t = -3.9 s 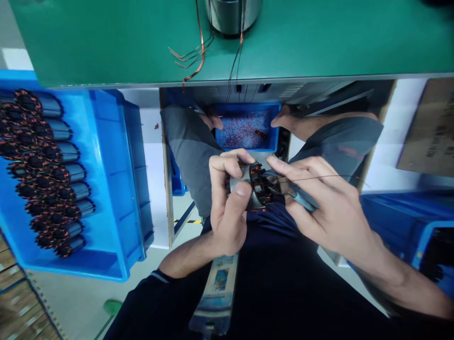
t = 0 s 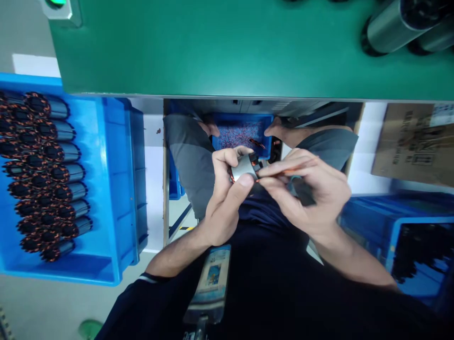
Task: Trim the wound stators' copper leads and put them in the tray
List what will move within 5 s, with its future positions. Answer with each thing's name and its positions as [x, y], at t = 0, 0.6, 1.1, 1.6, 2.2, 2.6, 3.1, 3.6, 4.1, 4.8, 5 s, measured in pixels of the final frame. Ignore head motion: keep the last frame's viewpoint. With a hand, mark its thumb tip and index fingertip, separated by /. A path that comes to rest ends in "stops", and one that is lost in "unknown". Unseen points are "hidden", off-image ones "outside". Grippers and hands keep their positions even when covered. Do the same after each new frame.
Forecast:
copper-wound steel stator: [243, 167] [232, 165] [237, 167] [222, 145] [243, 178] [241, 173] [246, 176] [244, 173] [246, 173] [247, 172] [246, 169]
blue-handled wire cutters: [298, 187] [281, 195] [277, 189] [240, 140] [278, 184] [286, 181] [286, 193] [281, 183] [282, 188] [280, 180] [276, 182]
left hand: [247, 183]/[239, 167] [242, 183]/[225, 165] [250, 186]/[233, 166] [228, 142]/[220, 143] [230, 180]/[247, 157] [244, 183]/[244, 152] [248, 193]/[251, 159] [237, 181]/[245, 156] [248, 185]/[245, 160] [241, 173]/[244, 160] [239, 160]/[239, 160]
right hand: [267, 184]/[272, 179] [272, 200]/[258, 185] [260, 193]/[259, 187] [236, 140]/[237, 152] [254, 199]/[252, 188] [272, 191]/[261, 170] [278, 194]/[260, 166] [272, 185]/[256, 162] [277, 188]/[257, 160] [275, 184]/[256, 160] [269, 183]/[252, 154]

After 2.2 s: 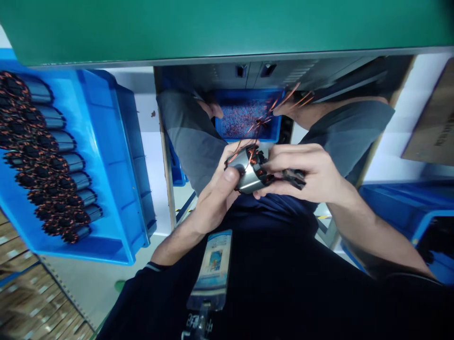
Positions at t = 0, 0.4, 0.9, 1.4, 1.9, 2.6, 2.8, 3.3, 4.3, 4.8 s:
copper-wound steel stator: [248, 169] [245, 164] [251, 167] [249, 164] [251, 164] [253, 162] [251, 159] [252, 162] [114, 217] [83, 241]
blue-handled wire cutters: [291, 177] [301, 173] [299, 188] [294, 174] [297, 182] [293, 171] [288, 174] [290, 172] hidden hidden
left hand: [231, 172]/[253, 143] [249, 177]/[250, 137] [254, 189]/[257, 145] [241, 174]/[251, 142] [254, 179]/[251, 147] [246, 163]/[250, 147] [242, 147]/[243, 147] [251, 157]/[249, 152] [130, 226]/[104, 208] [97, 239]/[81, 230]
right hand: [261, 194]/[259, 181] [283, 185]/[271, 159] [290, 187]/[269, 155] [282, 176]/[265, 149] [289, 179]/[266, 147] [287, 175]/[264, 147] [279, 173]/[259, 139] [279, 175]/[261, 139] unknown

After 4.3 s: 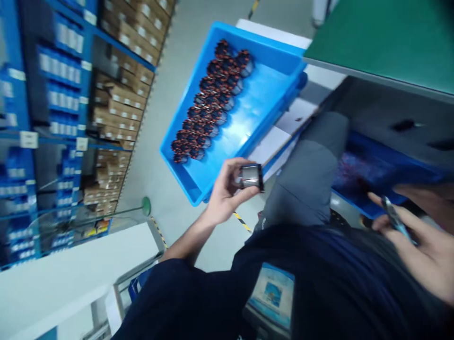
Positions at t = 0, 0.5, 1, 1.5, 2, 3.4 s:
copper-wound steel stator: [250, 177] [183, 165] hidden hidden hidden hidden
blue-handled wire cutters: hidden hidden [359, 214] [354, 219] outside [446, 28]
left hand: [256, 193]/[246, 165] [190, 171]/[187, 158] [205, 154]/[193, 136] [216, 137]/[203, 119] [223, 128]/[206, 100] outside

